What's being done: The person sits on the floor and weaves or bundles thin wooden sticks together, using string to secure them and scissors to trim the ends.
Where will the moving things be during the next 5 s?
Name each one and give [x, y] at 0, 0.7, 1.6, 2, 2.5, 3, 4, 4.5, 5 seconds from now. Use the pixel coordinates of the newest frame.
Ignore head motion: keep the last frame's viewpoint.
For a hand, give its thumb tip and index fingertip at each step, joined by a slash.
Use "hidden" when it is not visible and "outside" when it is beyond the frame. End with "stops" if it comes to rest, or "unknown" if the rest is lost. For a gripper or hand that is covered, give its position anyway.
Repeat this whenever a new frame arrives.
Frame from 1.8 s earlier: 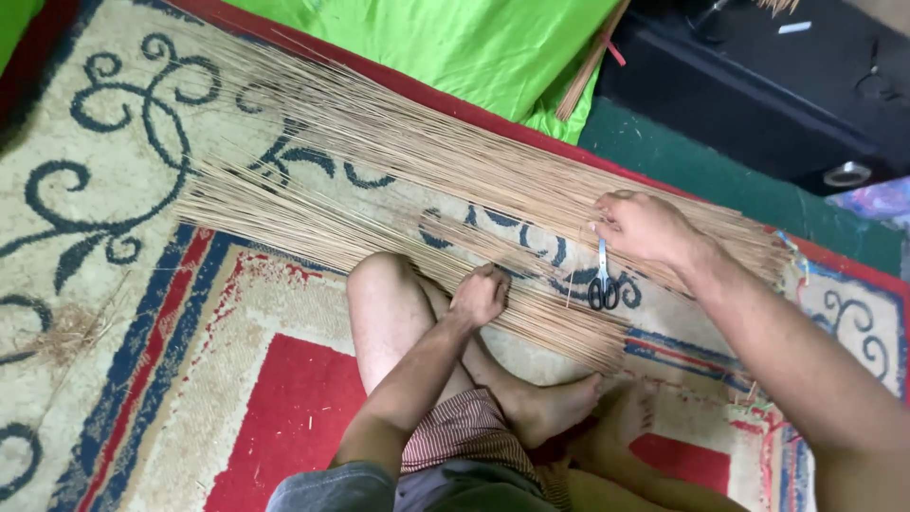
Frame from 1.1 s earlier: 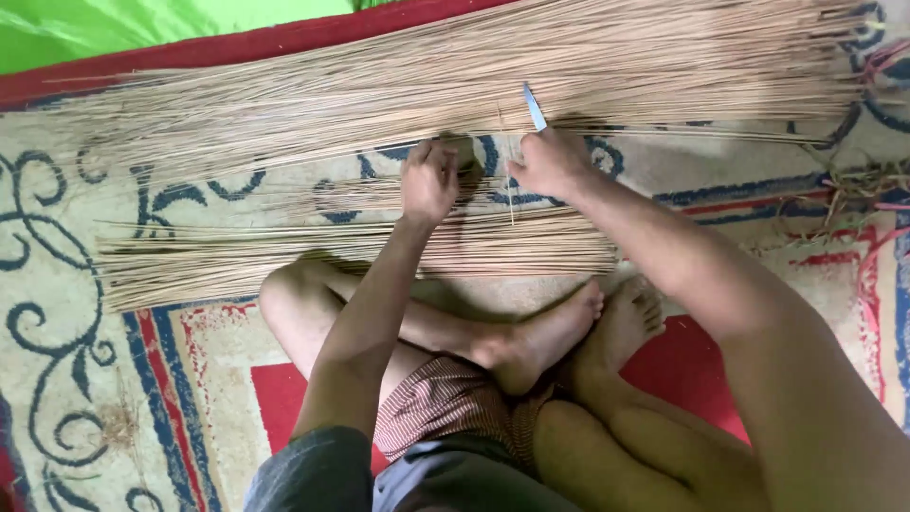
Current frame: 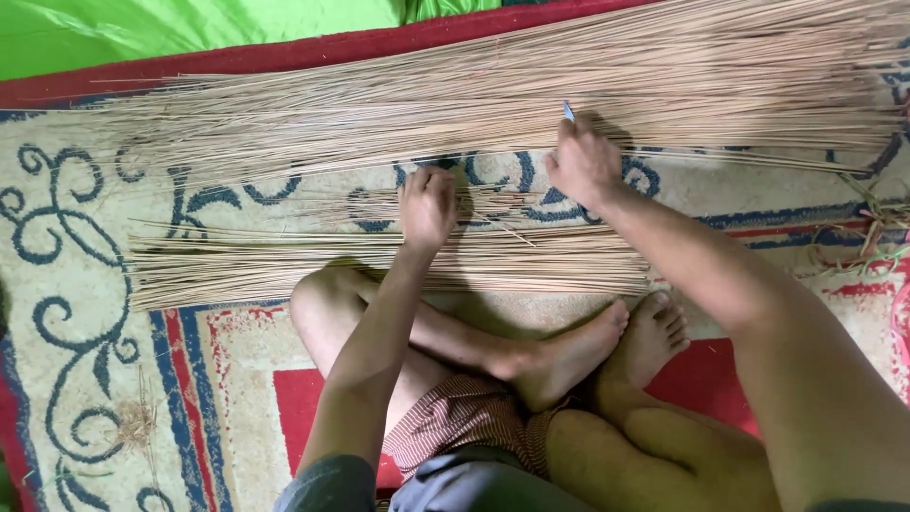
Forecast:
black-handled scissors: [572, 122] hidden [597, 204] stops
long thin wooden sticks: hidden [524, 160] [492, 238] [456, 251] [495, 250] [492, 251] [498, 251] [388, 248] [352, 260]
left hand: [450, 186]/[452, 182] [458, 165]/[452, 165] [488, 252]/[485, 244] [416, 261]/[414, 262] [455, 247]/[459, 240] [430, 234]/[420, 208] [478, 256]/[482, 257] [446, 248]/[443, 241] [507, 239]/[501, 241]
right hand: [551, 159]/[568, 137] [588, 194]/[594, 169] [517, 238]/[514, 232] [575, 246]/[564, 238] [540, 262]/[536, 261] [538, 267]/[536, 264] [539, 251]/[530, 248] [576, 237]/[574, 236] [593, 234]/[591, 237]

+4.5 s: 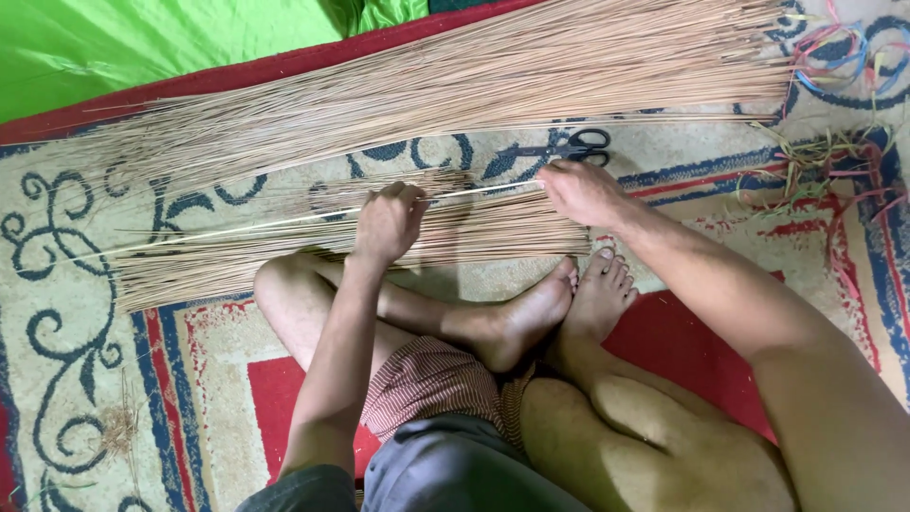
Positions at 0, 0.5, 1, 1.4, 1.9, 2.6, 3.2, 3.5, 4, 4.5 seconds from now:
long thin wooden sticks: [367, 210] [330, 220] [361, 221] [367, 225] [363, 220] [374, 210] [355, 232] [358, 241] [394, 229] [449, 207]
left hand: [422, 206]/[420, 201] [479, 193]/[475, 196] [473, 210]/[475, 209] [468, 219]/[470, 222] [459, 207]/[467, 208] [462, 165]/[468, 160] [468, 192]/[470, 194] [483, 214]/[487, 217] [472, 215]/[472, 219] [442, 212]/[440, 214]
right hand: [549, 187]/[548, 187] [563, 180]/[562, 184] [581, 202]/[583, 205] [574, 213]/[577, 210] [582, 185]/[571, 174] [587, 94]/[606, 64] [536, 141]/[547, 99] [511, 207]/[508, 207] [526, 211]/[519, 215] [567, 197]/[566, 200]

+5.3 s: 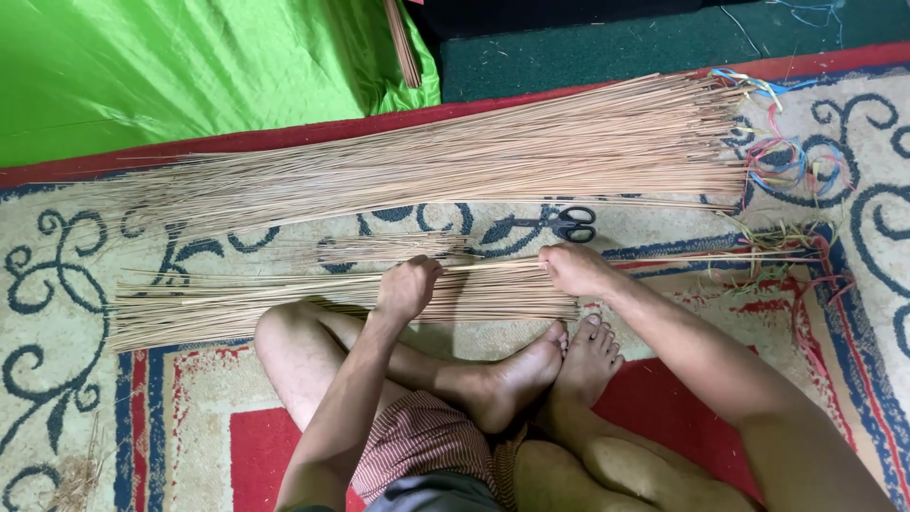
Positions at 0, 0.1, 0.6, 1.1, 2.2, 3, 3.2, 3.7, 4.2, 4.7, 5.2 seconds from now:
black-handled scissors: [550, 222] [550, 222] [550, 222] [550, 222] [550, 222] [552, 217] [558, 224] [498, 232] [490, 243] [493, 248] [495, 251]
long thin wooden sticks: [476, 266] [490, 269] [522, 275] [616, 295] [563, 322] [531, 318] [538, 321] [555, 333] [553, 331] [558, 339] [562, 342]
left hand: [439, 271]/[437, 276] [443, 276]/[441, 279] [457, 284]/[456, 286] [485, 289]/[487, 289] [470, 265]/[472, 249] [460, 279]/[467, 269] [463, 274]/[469, 264] [457, 267]/[462, 258] [462, 267]/[468, 259] [476, 275]/[479, 265] [484, 278]/[489, 267]
right hand: [552, 269]/[551, 273] [543, 275]/[542, 277] [545, 282]/[541, 287] [513, 290]/[512, 296] [512, 291]/[508, 299] [586, 221]/[584, 214] [579, 239]/[588, 233] [510, 257]/[539, 244] [507, 265]/[534, 244] [507, 272]/[527, 247] [503, 278]/[526, 249]

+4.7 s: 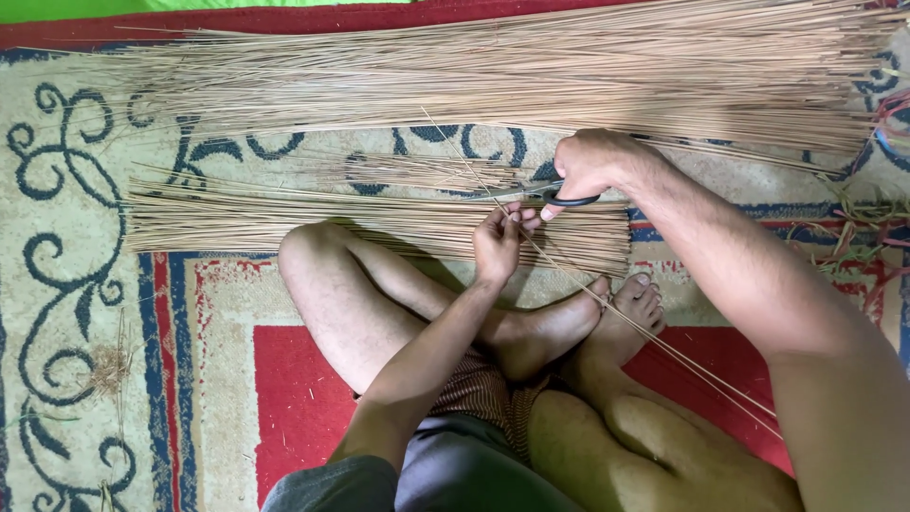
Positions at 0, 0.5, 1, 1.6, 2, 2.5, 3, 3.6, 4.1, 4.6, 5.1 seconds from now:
black-handled scissors: [540, 192] [541, 195] [542, 197] [537, 201] [542, 196] [604, 150] stops
long thin wooden sticks: [594, 294] [599, 299] [597, 299] [597, 304] [623, 322] [618, 309] [614, 305] [641, 269] [658, 188] [643, 179] [593, 190]
left hand: [513, 215]/[517, 203] [522, 220]/[529, 208] [518, 221]/[527, 209] [518, 224]/[528, 213] [510, 224]/[519, 212] [496, 212]/[503, 202] [495, 212]/[502, 200] [453, 149]/[458, 136] [479, 169]/[470, 175] [494, 192]/[503, 192] [500, 195]/[502, 192]
right hand: [551, 219]/[578, 191] [545, 225]/[575, 193] [562, 215]/[583, 193] [555, 226]/[573, 199] [556, 216]/[583, 196] [624, 174]/[629, 161] [640, 181]/[642, 172] [539, 199]/[530, 213] [556, 173]/[548, 187] [555, 193]/[543, 196] [575, 196]/[555, 191]

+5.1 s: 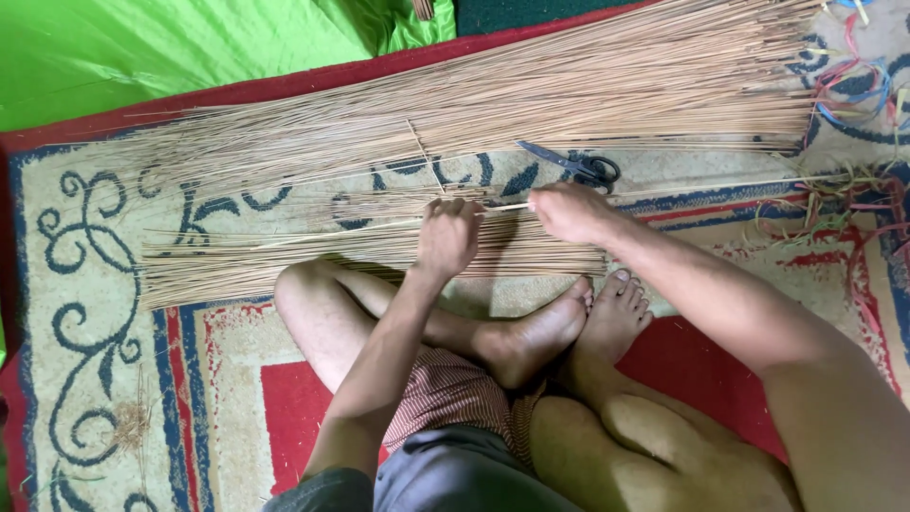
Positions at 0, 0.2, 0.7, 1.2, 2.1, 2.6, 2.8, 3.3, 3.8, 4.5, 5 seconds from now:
long thin wooden sticks: [562, 202] [530, 212] [438, 216] [354, 230] [373, 242] [375, 235] [371, 237] hidden hidden hidden hidden
short stick offcut: [425, 155] [425, 155] [425, 155] [425, 155] [425, 155] [425, 155] [425, 155] [425, 155] [410, 136] hidden hidden
left hand: [476, 219]/[478, 216] [491, 219]/[494, 220] [459, 217]/[456, 216] [459, 216]/[462, 216] [473, 234]/[467, 231] [448, 229]/[445, 216] [434, 228]/[428, 217] [397, 221]/[393, 211] [385, 195]/[385, 190] [373, 190]/[372, 172] [360, 187]/[362, 171]
right hand: [547, 210]/[528, 207] [529, 215]/[514, 216] [566, 208]/[555, 205] [579, 205]/[581, 215] [602, 222]/[600, 213] [606, 219]/[604, 212] [605, 217]/[601, 212] [538, 199]/[536, 194] [437, 190]/[436, 177] [450, 202]/[445, 190] [455, 194]/[449, 178]

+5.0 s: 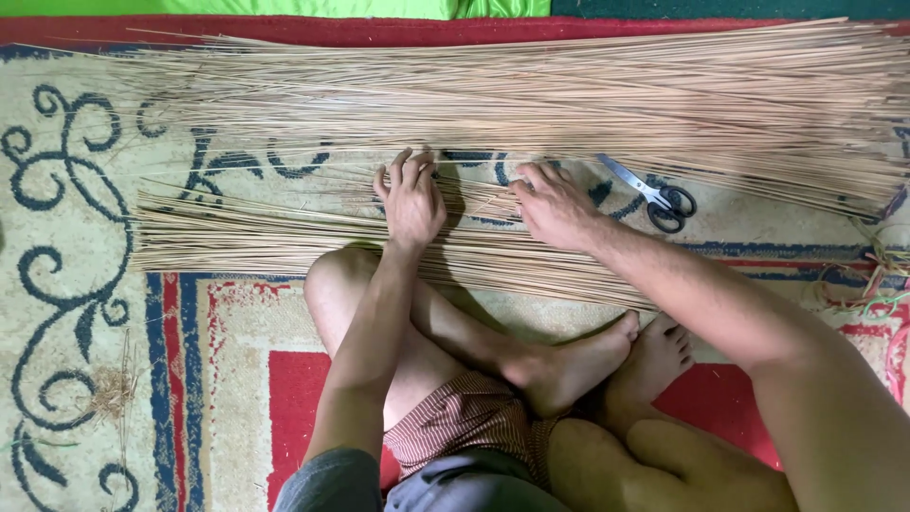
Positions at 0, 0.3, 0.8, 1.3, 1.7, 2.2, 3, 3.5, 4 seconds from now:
long thin wooden stick: [462, 161] [403, 192] [416, 195] [460, 216] [432, 205] [401, 248] [412, 249] [410, 247] [413, 241]
left hand: [430, 184]/[435, 168] [450, 214]/[459, 202] [413, 216]/[422, 210] [530, 215]/[529, 214] [439, 207]/[438, 202] [556, 231]/[553, 232] [541, 246]/[535, 247] [544, 257]/[539, 255] [543, 253]/[540, 250]
right hand: [525, 207]/[522, 189] [501, 212]/[488, 179] [569, 194]/[561, 190] [563, 217]/[555, 217] [655, 221]/[650, 216] [585, 231]/[578, 233] [636, 248]/[640, 251] [631, 263]/[630, 260] [642, 268]/[638, 255]

